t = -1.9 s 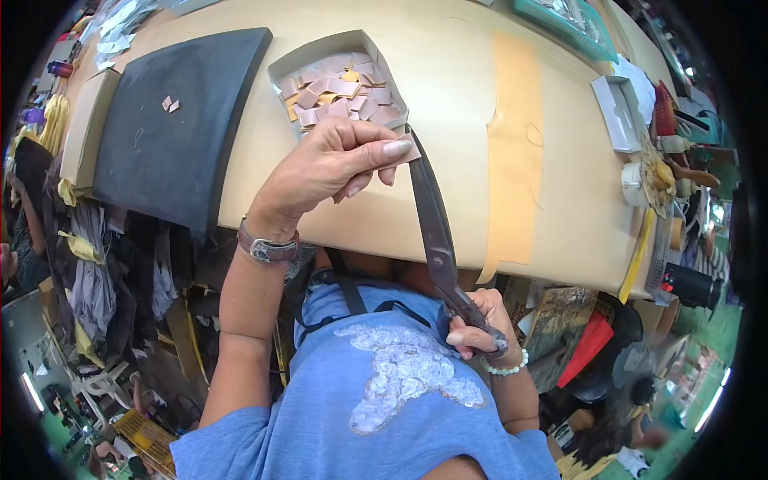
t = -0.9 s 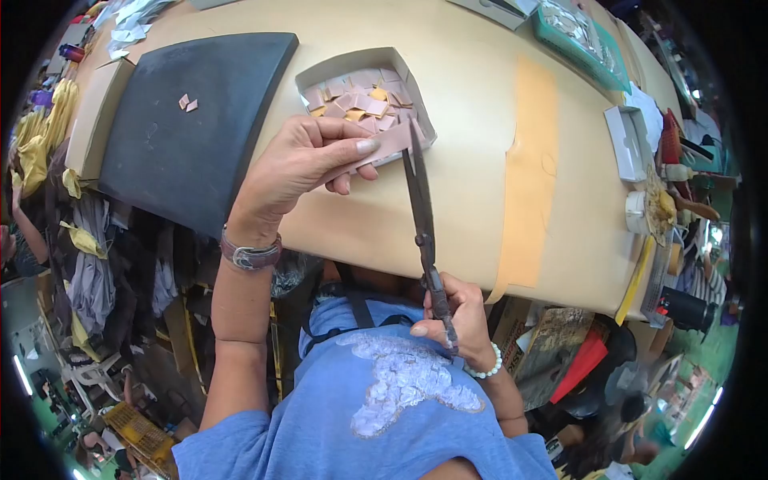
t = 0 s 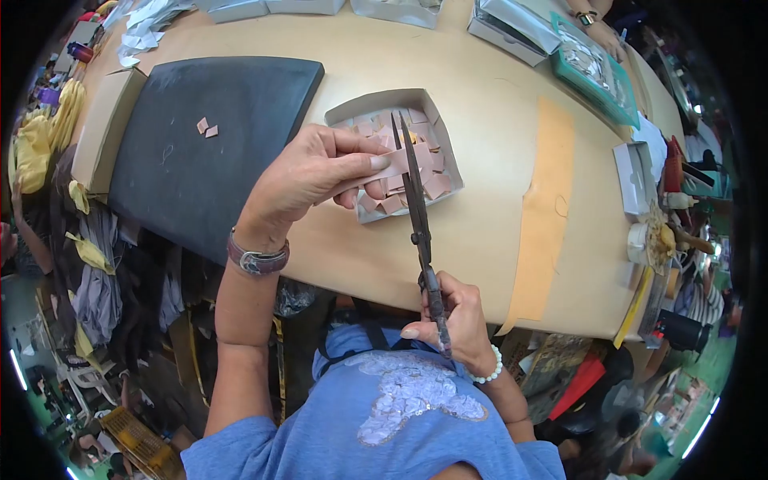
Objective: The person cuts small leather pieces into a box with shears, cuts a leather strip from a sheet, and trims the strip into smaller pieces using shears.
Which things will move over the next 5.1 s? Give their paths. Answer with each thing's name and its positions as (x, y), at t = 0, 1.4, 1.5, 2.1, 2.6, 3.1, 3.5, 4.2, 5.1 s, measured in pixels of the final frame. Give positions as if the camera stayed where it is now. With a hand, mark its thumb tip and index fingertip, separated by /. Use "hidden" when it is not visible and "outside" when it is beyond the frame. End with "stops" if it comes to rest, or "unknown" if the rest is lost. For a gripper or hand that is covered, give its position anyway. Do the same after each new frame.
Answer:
large dark metal shears: (422, 239) (421, 267) (419, 270) (411, 264) (404, 279) (404, 278) (401, 272) (404, 270) (408, 280)
short folded pinkish leather strip: (384, 168) (381, 185) (378, 189) (380, 192) (360, 188) (363, 196) (375, 201) stops
left hand: (380, 158)/(389, 159) (380, 181)/(384, 175) (373, 187)/(375, 188) (378, 186)/(384, 188) (365, 180)/(368, 167) (357, 194)/(359, 194) (369, 197)/(371, 199) (372, 194)/(374, 196) (382, 192)/(380, 179)
right hand: (395, 331)/(438, 313) (402, 347)/(436, 339) (401, 351)/(435, 340) (391, 336)/(428, 336) (392, 357)/(432, 345) (390, 355)/(426, 346) (384, 356)/(421, 339) (384, 357)/(419, 338) (390, 358)/(424, 345)

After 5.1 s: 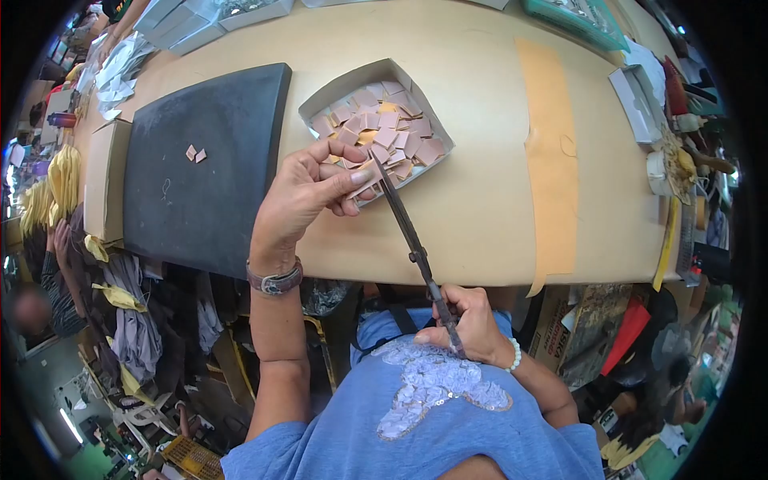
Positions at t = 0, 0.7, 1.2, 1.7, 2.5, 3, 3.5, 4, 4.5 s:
large dark metal shears: (419, 254) (424, 249) (414, 249) (408, 241) (505, 224) (563, 280) (564, 317) (552, 328) (532, 309)
short folded pinkish leather strip: (367, 178) (373, 169) (382, 170) (381, 158) (190, 152) (200, 152) stops
yellow-orange leather sheet: (551, 157) (551, 157) (551, 157) (551, 157) (551, 157) (551, 157) (564, 170) (556, 165) (554, 178)
left hand: (364, 170)/(362, 158) (353, 171)/(357, 165) (364, 174)/(368, 171) (357, 161)/(361, 159) (181, 150)/(177, 143) (526, 234)/(516, 222) (558, 204)/(550, 194) (550, 231)/(546, 203) (548, 250)/(544, 215)
right hand: (413, 339)/(448, 320) (412, 334)/(446, 318) (404, 339)/(442, 316) (398, 340)/(437, 312) (474, 293)/(498, 304) (527, 332)/(540, 337) (535, 358)/(541, 365) (530, 384)/(539, 380) (509, 376)/(518, 360)

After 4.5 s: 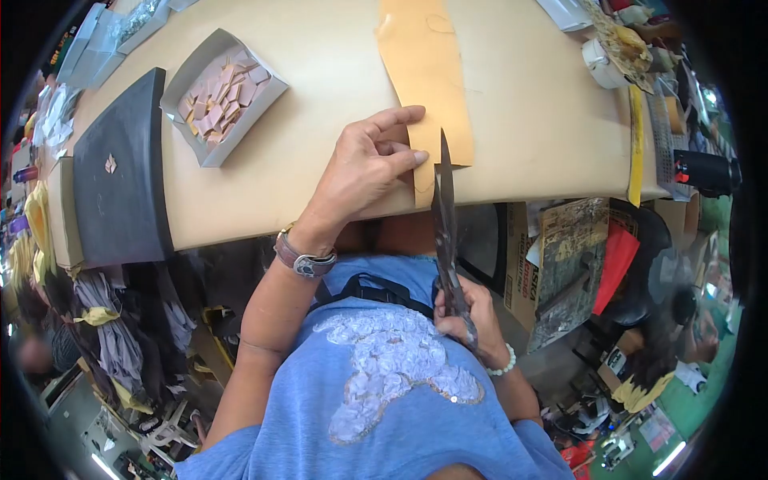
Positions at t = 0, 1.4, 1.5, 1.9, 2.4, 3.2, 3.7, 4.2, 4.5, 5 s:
large dark metal shears: (445, 240) (428, 224) (429, 224) (426, 207) (422, 203) (418, 182) (416, 184) (417, 189) (415, 192) (413, 196)
left hand: (424, 155)/(419, 118) (420, 147)/(408, 103) (419, 124)/(404, 86) (416, 144)/(400, 91) (412, 159)/(394, 98) (399, 115)/(387, 78) stops
right hand: (427, 328)/(442, 306) (400, 291)/(426, 297) (402, 293)/(427, 298) (400, 287)/(427, 282) (397, 276)/(422, 280) (395, 268)/(420, 263) (396, 278)/(413, 260) (399, 283)/(414, 267) (394, 276)/(415, 272) (391, 272)/(417, 279)

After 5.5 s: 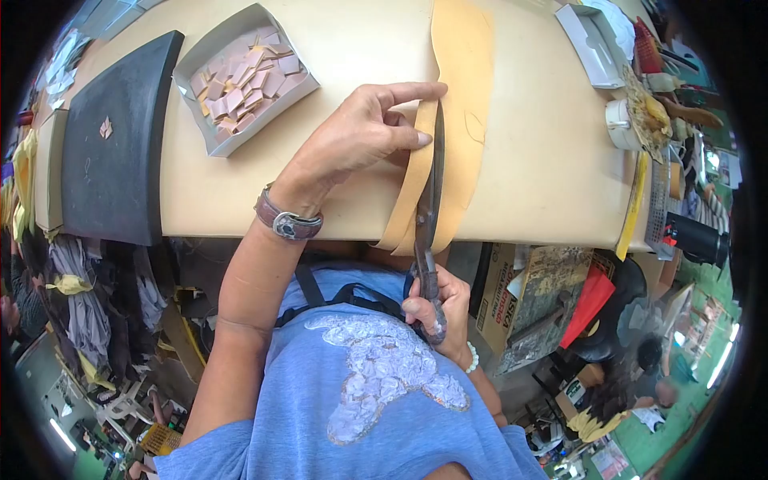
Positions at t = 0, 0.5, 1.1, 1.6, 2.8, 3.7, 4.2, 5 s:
large dark metal shears: (426, 221) (423, 217) (438, 214) (451, 238) (556, 159) (551, 149) stops
yellow-orange leather sheet: (462, 122) (463, 122) (448, 112) stops
long yellow and pink leather strip: (412, 182) (412, 180) (401, 178) (351, 174) (312, 173) (316, 184) (423, 203) (345, 190)
left hand: (431, 141)/(437, 92) (428, 148)/(436, 89) (417, 139)/(407, 86) (398, 139)/(402, 145) (348, 111)/(369, 113) (340, 136)/(361, 138) (422, 199)/(432, 210) (315, 190)/(316, 169)
right hand: (394, 302)/(417, 299) (390, 288)/(414, 296) (412, 294)/(425, 287) (438, 337)/(464, 304) (537, 208)/(549, 203) (444, 113)/(450, 95) (442, 189)/(447, 182) (382, 178)/(391, 173)

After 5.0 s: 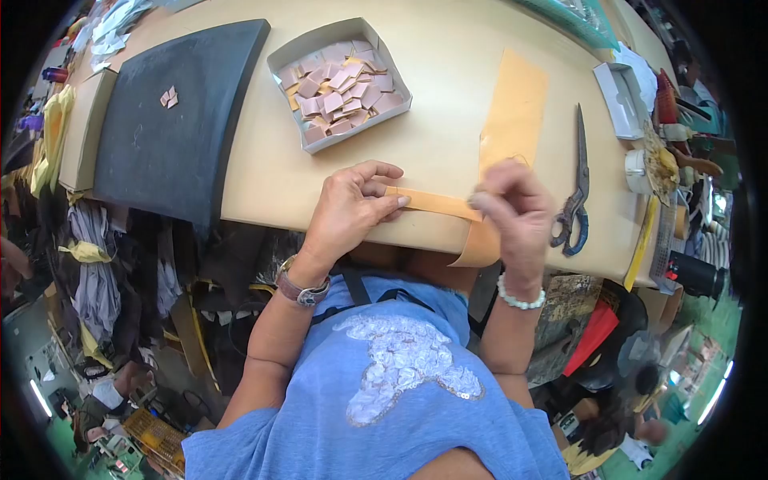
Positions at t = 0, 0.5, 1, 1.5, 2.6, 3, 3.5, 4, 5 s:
large dark metal shears: (580, 190) (580, 190) (580, 190) (580, 190) (580, 190) (582, 186) (438, 224) (403, 225) (388, 204)
long yellow and pink leather strip: (434, 203) (398, 199) (395, 200) (410, 203) (444, 225) (350, 124) (314, 111) (312, 113) (307, 106)
left hand: (401, 199)/(399, 181) (383, 197)/(393, 172) (381, 196)/(389, 168) (389, 193)/(389, 159) (441, 235)/(452, 231) (357, 117)/(375, 139) (319, 99)/(342, 103) (310, 91)/(339, 100) (304, 87)/(327, 97)
right hand: (475, 198)/(484, 195) (411, 199)/(414, 178) (409, 198)/(412, 175) (420, 214)/(432, 193) (516, 238)/(541, 196) (573, 223)/(579, 221) (450, 322)/(451, 302) (473, 319)/(442, 307) (468, 293)/(433, 287)

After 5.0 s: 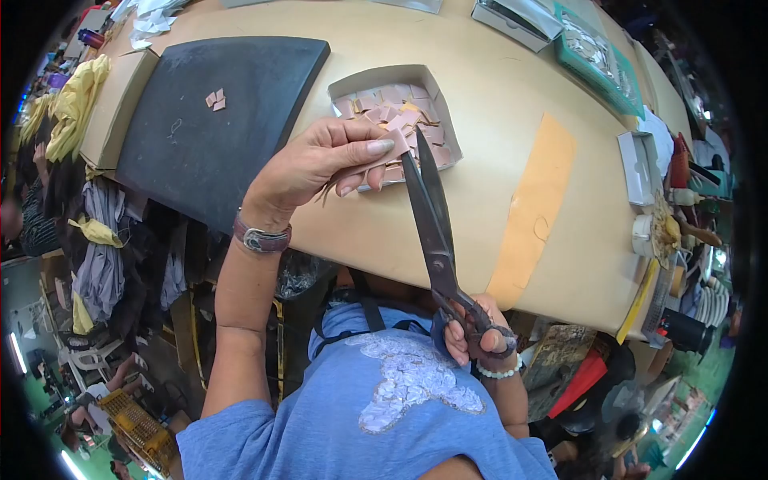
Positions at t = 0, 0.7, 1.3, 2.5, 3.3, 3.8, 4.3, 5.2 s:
large dark metal shears: (439, 262) (440, 249) (423, 239) (407, 224) (418, 237) (413, 231) (411, 230) (411, 247)
left hand: (380, 138)/(396, 150) (385, 128)/(399, 121) (383, 139)/(387, 150) (373, 132)/(377, 140) (367, 143)/(369, 151) (375, 143)/(382, 147) (376, 142)/(383, 144) (385, 142)/(389, 137)
right hand: (495, 344)/(459, 333) (427, 333)/(442, 317) (404, 323)/(433, 310) (389, 289)/(423, 301) (393, 318)/(424, 310) (387, 315)/(424, 306) (387, 307)/(422, 305) (386, 325)/(420, 318)

